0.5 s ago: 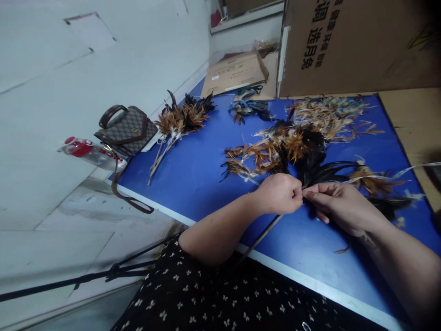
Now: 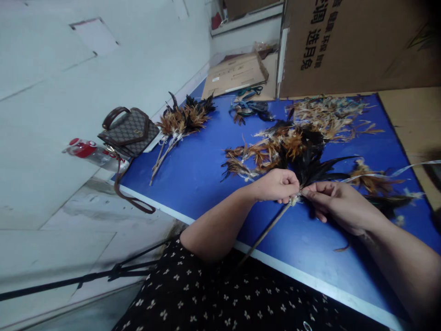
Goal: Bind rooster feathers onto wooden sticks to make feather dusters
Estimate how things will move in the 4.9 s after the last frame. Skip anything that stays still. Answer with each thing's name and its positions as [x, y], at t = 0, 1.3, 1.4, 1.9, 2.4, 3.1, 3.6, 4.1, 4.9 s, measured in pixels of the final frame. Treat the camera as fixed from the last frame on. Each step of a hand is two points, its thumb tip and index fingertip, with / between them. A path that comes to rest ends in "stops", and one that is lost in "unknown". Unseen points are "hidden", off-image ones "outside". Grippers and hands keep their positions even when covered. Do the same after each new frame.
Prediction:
wooden stick with bound feathers: [296, 198] [291, 198] [291, 196] [303, 181] [303, 178] [310, 186] [310, 188] [308, 189] [289, 167]
white binding string: [396, 173] [392, 172] [393, 171] [414, 168] [420, 168] [420, 169] [419, 170] [415, 170] [347, 175]
left hand: [298, 192]/[297, 191] [287, 199]/[284, 197] [288, 196]/[286, 194] [311, 172]/[298, 174] [325, 189]/[303, 175] [328, 184]/[310, 192] [327, 190]/[309, 199] [325, 183]/[308, 200] [306, 157]/[298, 168]
right hand: [300, 192]/[303, 198] [303, 196]/[306, 202] [306, 194]/[309, 200] [311, 183]/[309, 188] [315, 178]/[312, 184] [319, 177]/[322, 194] [324, 173]/[328, 202] [316, 179]/[324, 204] [394, 168]/[381, 164]

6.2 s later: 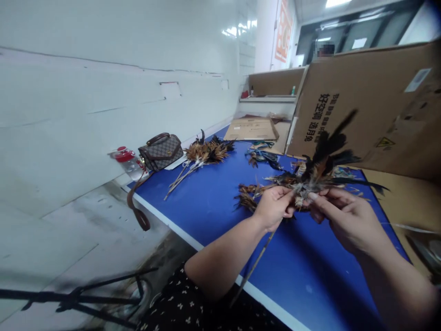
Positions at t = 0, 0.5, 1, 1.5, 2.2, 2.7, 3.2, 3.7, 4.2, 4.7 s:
wooden stick with bound feathers: [291, 199] [281, 183] [287, 189] [285, 190] [286, 191] [286, 191] [278, 182] [272, 181] [260, 173] [252, 167]
tuft of long black feathers: [318, 180] [289, 166] [306, 166] [299, 166] [300, 166] [300, 166] hidden hidden hidden hidden
white binding string: [328, 193] [359, 210] [363, 215] [361, 214] [362, 215] [362, 216] [359, 208] [360, 202] [319, 177] [309, 170]
left hand: [302, 189]/[295, 196] [287, 182]/[283, 185] [293, 187]/[285, 192] [291, 187]/[284, 190] [290, 186]/[286, 192] [293, 188]/[287, 191] [284, 180]/[279, 188] [276, 175]/[272, 184] [264, 166]/[262, 176] [254, 162]/[253, 171]
right hand: [309, 195]/[310, 201] [285, 183]/[286, 183] [289, 186]/[290, 189] [288, 184]/[291, 184] unknown

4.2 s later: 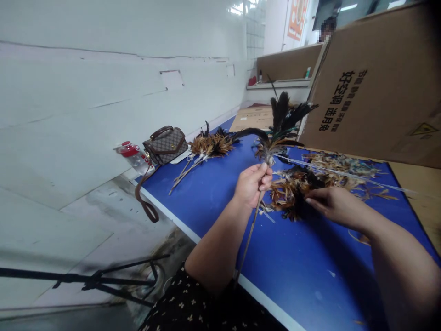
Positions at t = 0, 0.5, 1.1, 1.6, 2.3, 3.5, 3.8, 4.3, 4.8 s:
wooden stick with bound feathers: [266, 168] [257, 161] [248, 155] [247, 155] [247, 154] [281, 182] [288, 185] [292, 187] [294, 188]
white binding string: [338, 174] [326, 166] [308, 160] [310, 159] [295, 155] [403, 233] [399, 231] [415, 234] [419, 234]
left hand: [271, 161]/[268, 171] [260, 156]/[258, 166] [249, 154]/[251, 161] [249, 153]/[249, 160] [249, 151]/[251, 161] [288, 178]/[282, 186] [295, 180]/[290, 190] [301, 185]/[294, 194] [302, 186]/[295, 197]
right hand: [302, 195]/[305, 196] [281, 168]/[280, 164] [278, 177]/[283, 179] [266, 168]/[264, 166] [256, 158]/[260, 154] [300, 181]/[303, 181] [299, 182]/[300, 185] [297, 185]/[299, 192] [297, 186]/[298, 193]

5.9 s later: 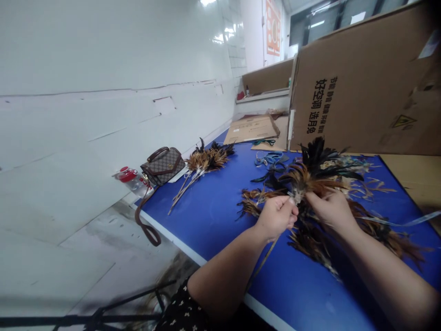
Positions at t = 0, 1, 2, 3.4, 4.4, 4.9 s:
white binding string: [400, 223] [394, 224] [391, 223] [390, 224] [392, 223] [387, 222]
left hand: [301, 195]/[294, 212] [297, 199]/[293, 214] [295, 202]/[294, 207] [290, 210]/[294, 217] [297, 205]/[294, 216] [299, 198]/[291, 209]
right hand: [304, 191]/[304, 195] [294, 187]/[307, 205] [292, 186]/[303, 204] [289, 192]/[307, 207] [292, 190]/[311, 206] [296, 185]/[301, 196]

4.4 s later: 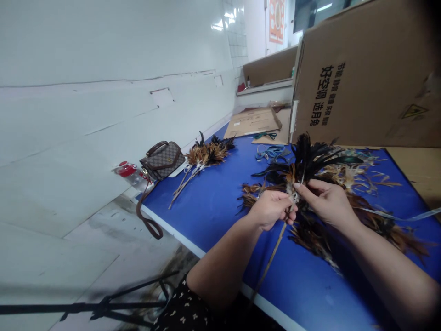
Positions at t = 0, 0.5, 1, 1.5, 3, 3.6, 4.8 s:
wooden stick with bound feathers: [292, 196] [292, 193] [264, 177] [256, 170] [274, 183] [277, 185] [287, 190]
tuft of green-black feathers: hidden hidden hidden hidden [308, 151] [299, 163] [303, 165]
white binding string: [400, 218] [395, 217] [379, 211] [360, 194] [418, 210] [399, 209] [396, 210]
left hand: [299, 199]/[296, 211] [302, 192]/[293, 203] [273, 173]/[270, 178] [264, 168]/[264, 172] [284, 177]/[277, 188] [287, 179]/[282, 192] [298, 186]/[291, 198]
right hand: [294, 184]/[314, 200] [299, 179]/[304, 190] [292, 203]/[300, 204] [287, 189]/[288, 191] [304, 168]/[312, 177] [293, 169]/[307, 179] [290, 177]/[295, 182]

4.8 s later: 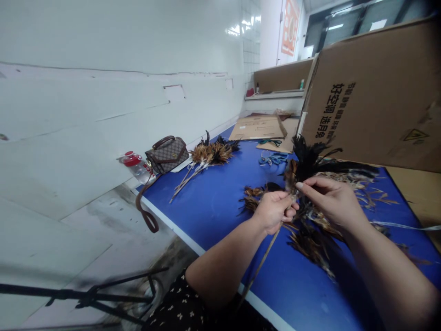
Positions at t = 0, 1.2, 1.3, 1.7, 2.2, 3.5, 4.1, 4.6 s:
wooden stick with bound feathers: [292, 197] [286, 191] [277, 186] [279, 186] [278, 187] [294, 200] [284, 190] [289, 191]
small tuft of dark feathers: hidden hidden hidden [297, 209] [320, 179] [311, 181] [302, 168] hidden
white binding string: [396, 225] [390, 224] [397, 226] [380, 223] hidden [405, 227] [387, 224] [395, 227]
left hand: [304, 193]/[295, 205] [292, 188]/[287, 202] [284, 183]/[280, 195] [284, 184]/[280, 195] [285, 183]/[280, 195] [306, 198]/[294, 208] [294, 185]/[287, 196] [301, 190]/[292, 202]
right hand: [297, 185]/[300, 189] [303, 179]/[307, 177] [299, 194]/[301, 195] [298, 216]/[296, 221] [325, 183]/[321, 183] [305, 198]/[296, 205] [292, 187]/[295, 192] [295, 188]/[298, 194]

